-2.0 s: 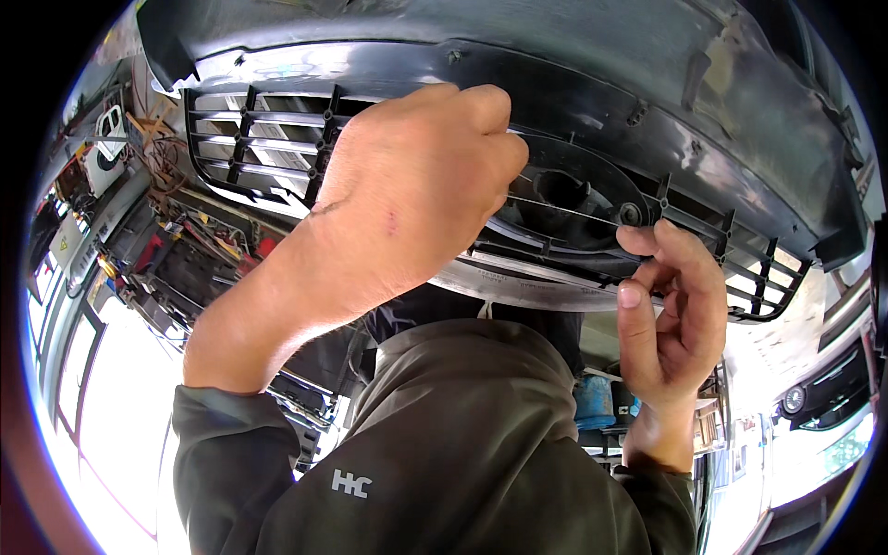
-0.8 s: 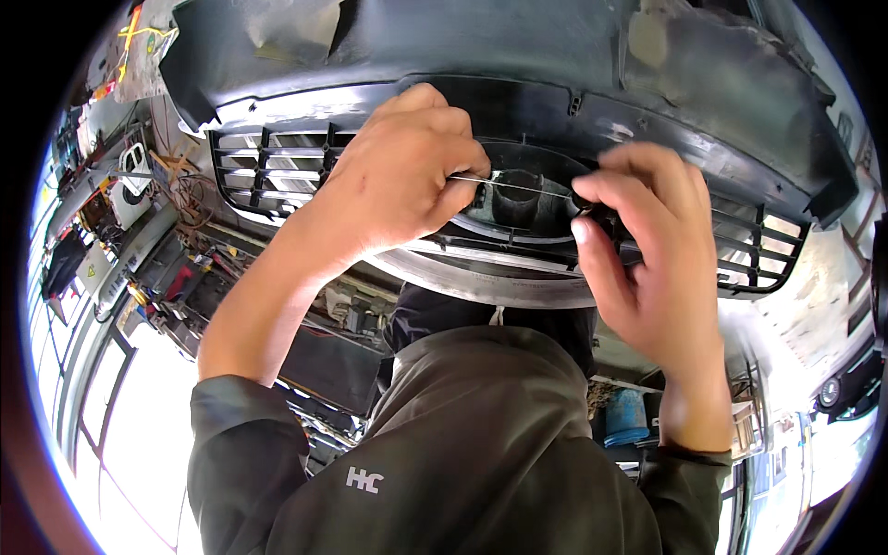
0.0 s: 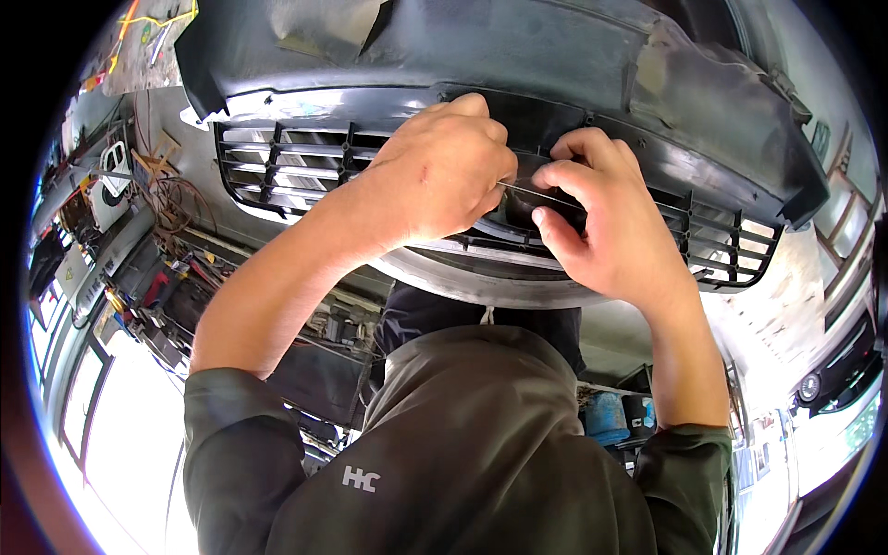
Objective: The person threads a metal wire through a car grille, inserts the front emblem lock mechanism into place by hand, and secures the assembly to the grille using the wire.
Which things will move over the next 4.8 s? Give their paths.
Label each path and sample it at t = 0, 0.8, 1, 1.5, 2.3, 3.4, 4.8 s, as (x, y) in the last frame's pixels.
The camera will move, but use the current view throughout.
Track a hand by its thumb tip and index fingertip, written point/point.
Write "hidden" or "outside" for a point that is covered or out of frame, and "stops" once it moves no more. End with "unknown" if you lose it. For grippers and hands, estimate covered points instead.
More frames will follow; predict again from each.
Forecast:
thin metal wire: (519, 189) (522, 159) (517, 144) (513, 133) (521, 147) (512, 154) (504, 167)
left hand: (483, 187)/(493, 177) (475, 170)/(487, 158) (474, 163)/(492, 145) (482, 169)/(495, 137) (494, 167)/(505, 137) (485, 163)/(486, 153) (472, 174)/(478, 166)
right hand: (550, 213)/(551, 184) (587, 194)/(584, 180) (561, 176)/(555, 167) (543, 180)/(555, 172) (538, 178)/(539, 171) (535, 174)/(535, 165) (541, 185)/(550, 175)

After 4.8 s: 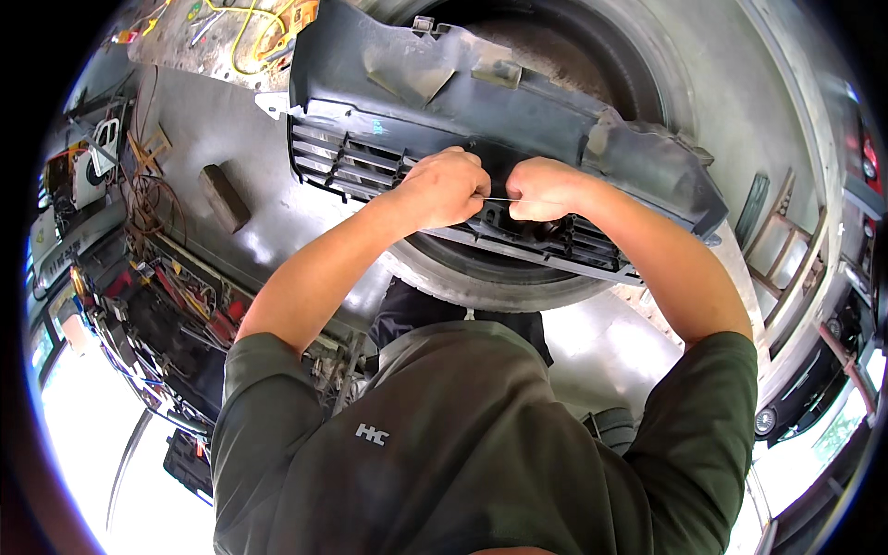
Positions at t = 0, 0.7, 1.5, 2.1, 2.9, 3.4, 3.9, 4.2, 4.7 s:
thin metal wire: (495, 198) (495, 183) (492, 181) (502, 184) (504, 183) (508, 185) (538, 214) (537, 215) (521, 203)
left hand: (476, 200)/(478, 195) (474, 195)/(466, 189) (470, 201)/(470, 195) (479, 197)/(483, 191) (477, 201)/(481, 196) (477, 201)/(480, 196) (479, 201)/(481, 197) (497, 199)/(492, 195) (494, 169)/(488, 179)
right hand: (519, 212)/(524, 208) (526, 210)/(532, 208) (537, 210)/(544, 206) (536, 207)/(533, 211) (533, 215)/(527, 212) (551, 219)/(548, 210) (586, 210)/(587, 197) (582, 198)/(586, 188) (545, 180)/(541, 178)

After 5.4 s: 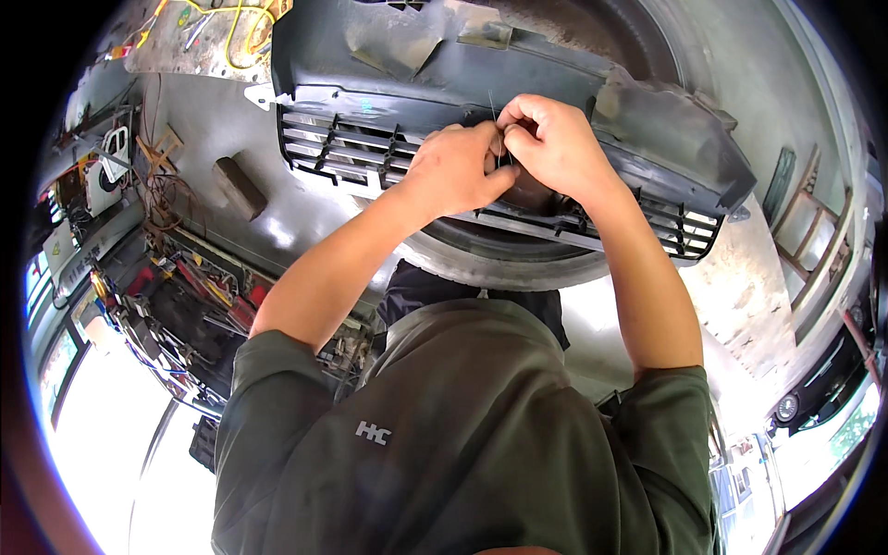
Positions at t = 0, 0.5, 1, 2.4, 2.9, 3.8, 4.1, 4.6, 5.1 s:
thin metal wire: (499, 150) (493, 124) (495, 121) (501, 141) (511, 156) (474, 112) (479, 120) (482, 112) (489, 124)
left hand: (511, 163)/(493, 153) (500, 156)/(490, 165) (506, 149)/(496, 153) (502, 142)/(498, 148) (512, 145)/(508, 140) (468, 99)/(466, 101) (472, 104)/(471, 106) (479, 113)/(476, 116) (487, 119)/(474, 124)
right hand: (514, 131)/(505, 129) (515, 190)/(523, 177) (510, 181)/(524, 177) (496, 158)/(511, 158) (520, 184)/(534, 169) (499, 166)/(507, 143) (505, 162)/(511, 142) (490, 141)/(496, 139) (485, 148)/(483, 143)

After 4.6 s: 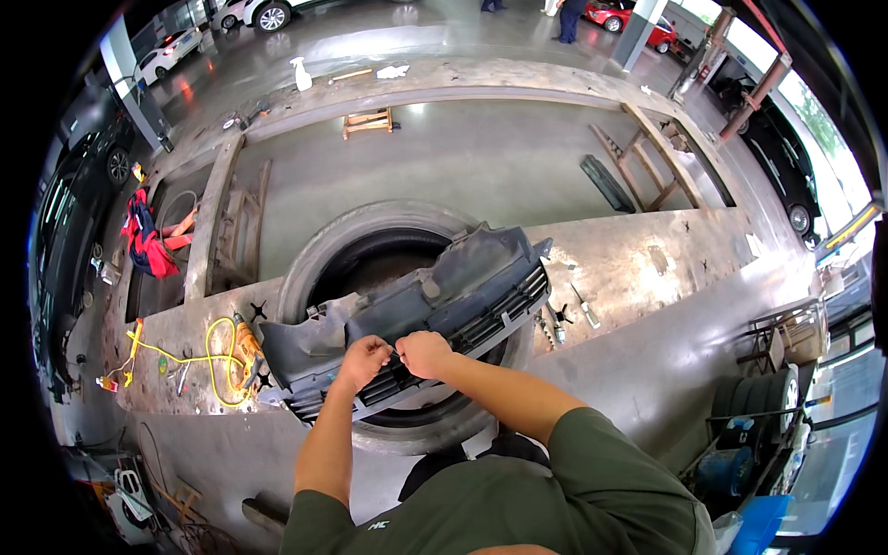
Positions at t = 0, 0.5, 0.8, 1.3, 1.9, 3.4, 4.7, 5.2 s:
thin metal wire: hidden hidden hidden hidden hidden (579, 337) (477, 398) (463, 375)
left hand: (390, 350)/(390, 353) (395, 349)/(392, 357) (395, 353)/(385, 357) (393, 359)/(382, 363) (378, 348)/(376, 353) (481, 394)/(478, 381) (469, 396)/(486, 395) (453, 377)/(468, 375)
right hand: (405, 358)/(408, 356) (403, 361)/(401, 360) (404, 357)/(399, 357) (403, 360)/(396, 359) (473, 396)/(465, 386) (584, 342)/(582, 345) (506, 385)/(493, 383) (484, 357)/(478, 360)

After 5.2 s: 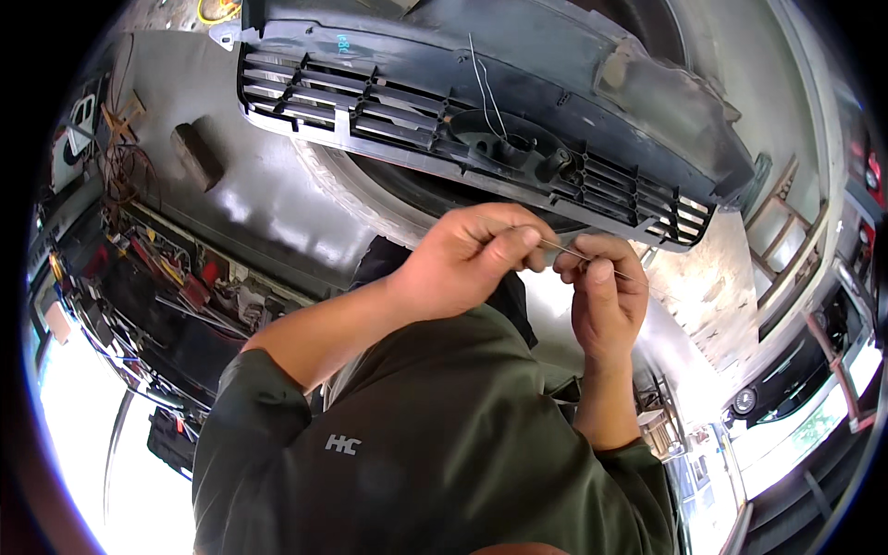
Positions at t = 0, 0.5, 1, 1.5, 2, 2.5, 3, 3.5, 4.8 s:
thin metal wire: (544, 241) (473, 181) (451, 191) (452, 113) (468, 107) (458, 104) (466, 111) hidden hidden
left hand: (530, 232)/(549, 245) (445, 162)/(477, 169) (508, 195)/(519, 196) (508, 142)/(514, 140) (504, 127)/(505, 125) (499, 127)/(497, 125) (503, 133)/(500, 133) (504, 133)/(498, 134) (489, 126)/(471, 127)
right hand: (600, 267)/(581, 242) (637, 209)/(597, 199) (557, 208)/(544, 217) (548, 153)/(546, 158) (565, 130)/(559, 119) (558, 141)/(542, 112) (554, 141)/(537, 114) (532, 145)/(521, 121) (574, 141)/(573, 139)

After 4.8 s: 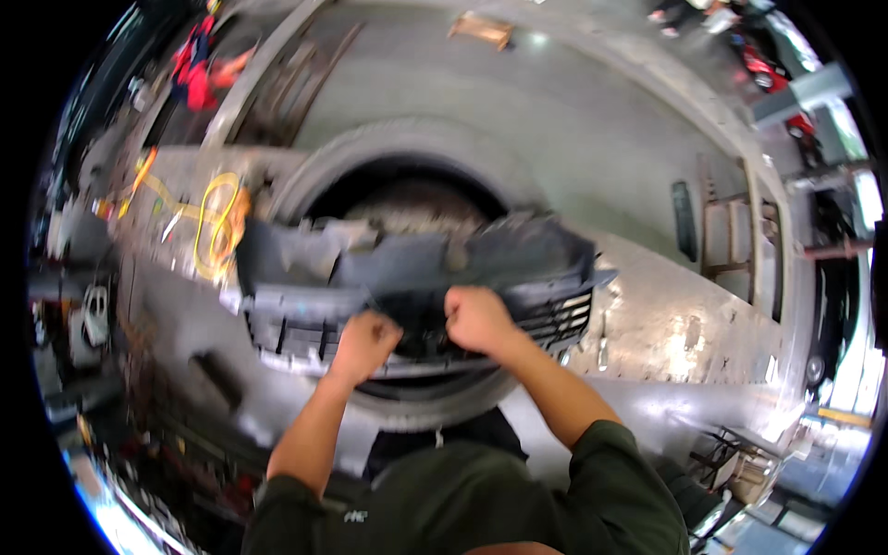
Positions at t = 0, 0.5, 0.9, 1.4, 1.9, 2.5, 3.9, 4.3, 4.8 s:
thin metal wire: hidden (448, 329) (450, 326) (434, 314) (432, 290) (434, 312) (435, 294) (432, 306) (433, 309)
left hand: (398, 333)/(391, 337) (410, 321)/(406, 321) (415, 319)/(410, 320) (426, 317)/(422, 314) (434, 316)/(431, 319) (428, 309)/(426, 314) (439, 264)/(438, 279) (441, 270)/(438, 278) (435, 262)/(436, 274)
right hand: (455, 317)/(455, 315) (470, 312)/(467, 310) (469, 306)/(465, 300) (439, 282)/(430, 268) (440, 277)/(441, 261) (422, 330)/(439, 326) (431, 312)/(440, 321) (435, 302)/(443, 309) (448, 291)/(449, 292)

